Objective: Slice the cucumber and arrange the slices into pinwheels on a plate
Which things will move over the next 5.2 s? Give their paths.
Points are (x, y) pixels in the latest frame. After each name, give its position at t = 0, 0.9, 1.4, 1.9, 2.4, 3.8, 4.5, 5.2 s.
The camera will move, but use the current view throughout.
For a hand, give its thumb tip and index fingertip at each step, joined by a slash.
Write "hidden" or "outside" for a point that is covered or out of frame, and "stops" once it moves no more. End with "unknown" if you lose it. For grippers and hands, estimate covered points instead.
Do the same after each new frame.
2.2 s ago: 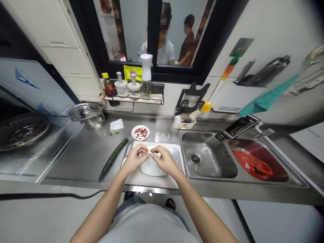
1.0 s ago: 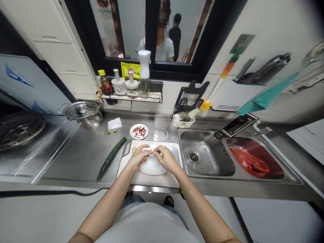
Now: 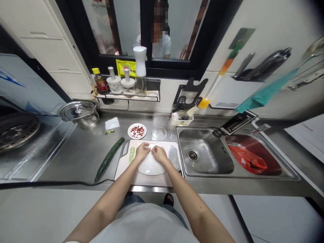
left hand: (150, 150)/(149, 145) (150, 149)/(151, 149) (150, 148)/(151, 147) (150, 148)/(151, 147) (150, 148)/(151, 147) (140, 150)/(141, 148) (129, 163)/(127, 162) (130, 161)/(129, 162)
right hand: (153, 150)/(153, 151) (153, 152)/(152, 153) (153, 152)/(153, 151) (153, 152)/(152, 151) (152, 151)/(152, 151) (155, 156)/(154, 153) (158, 163)/(157, 160) (158, 162)/(157, 160)

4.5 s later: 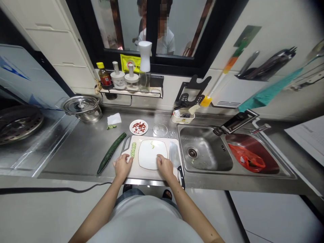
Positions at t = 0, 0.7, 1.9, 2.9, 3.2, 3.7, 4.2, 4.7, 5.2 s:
thin cucumber slice: (131, 158) (131, 156) (149, 150) (149, 149) (151, 149) (152, 148) (153, 145) stops
left hand: (131, 158)/(129, 156) (132, 156)/(131, 156) (147, 147)/(149, 149) (150, 150)/(148, 142) (152, 150)/(150, 142) (152, 149)/(150, 145) (151, 147)/(151, 144) stops
right hand: (159, 158)/(158, 156) (159, 158)/(158, 155) (152, 148)/(151, 150) (151, 150)/(150, 152) (153, 150)/(152, 152) (155, 150)/(153, 151) (157, 144)/(155, 146) (155, 143)/(153, 144) (155, 143)/(153, 143)

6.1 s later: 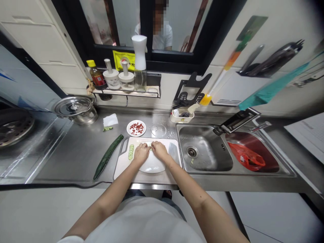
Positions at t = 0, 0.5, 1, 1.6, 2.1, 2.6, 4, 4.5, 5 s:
thin cucumber slice: hidden hidden hidden hidden (130, 157) (129, 157) (149, 150) (150, 150) (151, 149)
left hand: (148, 150)/(151, 149) (149, 150)/(150, 149) (146, 150)/(148, 147) (132, 155)/(134, 152) (127, 159)/(128, 156) (129, 159)/(128, 157) (149, 151)/(146, 146) (148, 147)/(148, 146) (151, 149)/(149, 141)
right hand: (153, 146)/(152, 147) (153, 147)/(152, 144) (167, 151)/(168, 146) (163, 155)/(161, 153) (162, 159)/(159, 159) (163, 166)/(175, 153) (151, 149)/(149, 151) (154, 148)/(152, 149) (154, 150)/(151, 150)

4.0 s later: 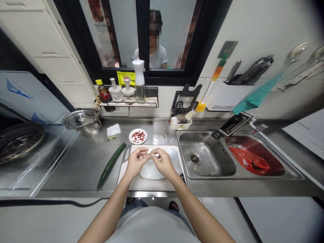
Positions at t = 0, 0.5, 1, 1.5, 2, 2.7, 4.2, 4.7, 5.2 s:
thin cucumber slice: (150, 155) (151, 154) (152, 153) (152, 154) (154, 155) (158, 162) stops
left hand: (150, 155)/(148, 150) (149, 151)/(150, 151) (152, 153)/(150, 147) (154, 154)/(149, 147) (155, 154)/(152, 147) (159, 160)/(157, 156) (158, 160)/(159, 159) stops
right hand: (152, 154)/(150, 155) (155, 152)/(153, 153) (155, 154)/(152, 154) (155, 155)/(154, 158) (156, 155)/(155, 158) (161, 162)/(160, 164) stops

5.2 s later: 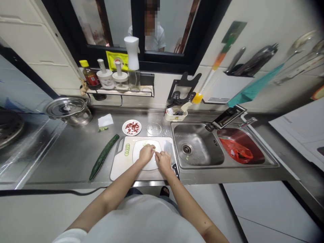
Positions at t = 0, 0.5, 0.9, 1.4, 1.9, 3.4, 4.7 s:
thin cucumber slice: hidden hidden hidden hidden (126, 155) (135, 153) (135, 153)
left hand: (153, 149)/(155, 148) (152, 151)/(155, 149) (152, 154)/(156, 154) (152, 154)/(156, 154) (145, 157)/(148, 154) (134, 152)/(132, 150) (136, 152)/(134, 146)
right hand: (156, 155)/(156, 154) (159, 156)/(158, 154) (158, 156)/(157, 155) (158, 156)/(157, 155) (160, 156)/(158, 156) (147, 152)/(145, 151) (138, 153)/(136, 154)

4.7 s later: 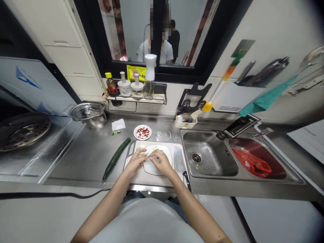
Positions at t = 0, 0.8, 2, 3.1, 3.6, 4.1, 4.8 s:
thin cucumber slice: (148, 157) (154, 155) (160, 165) (166, 157) stops
left hand: (149, 156)/(147, 150) (155, 157)/(152, 151) (161, 165)/(157, 162) (164, 157)/(164, 158) (164, 159)/(166, 158) stops
right hand: (150, 157)/(149, 158) (156, 158)/(155, 160) (162, 165)/(161, 166) (169, 156)/(167, 157) (169, 156)/(167, 156) (169, 156)/(169, 155) (170, 156)/(170, 155)

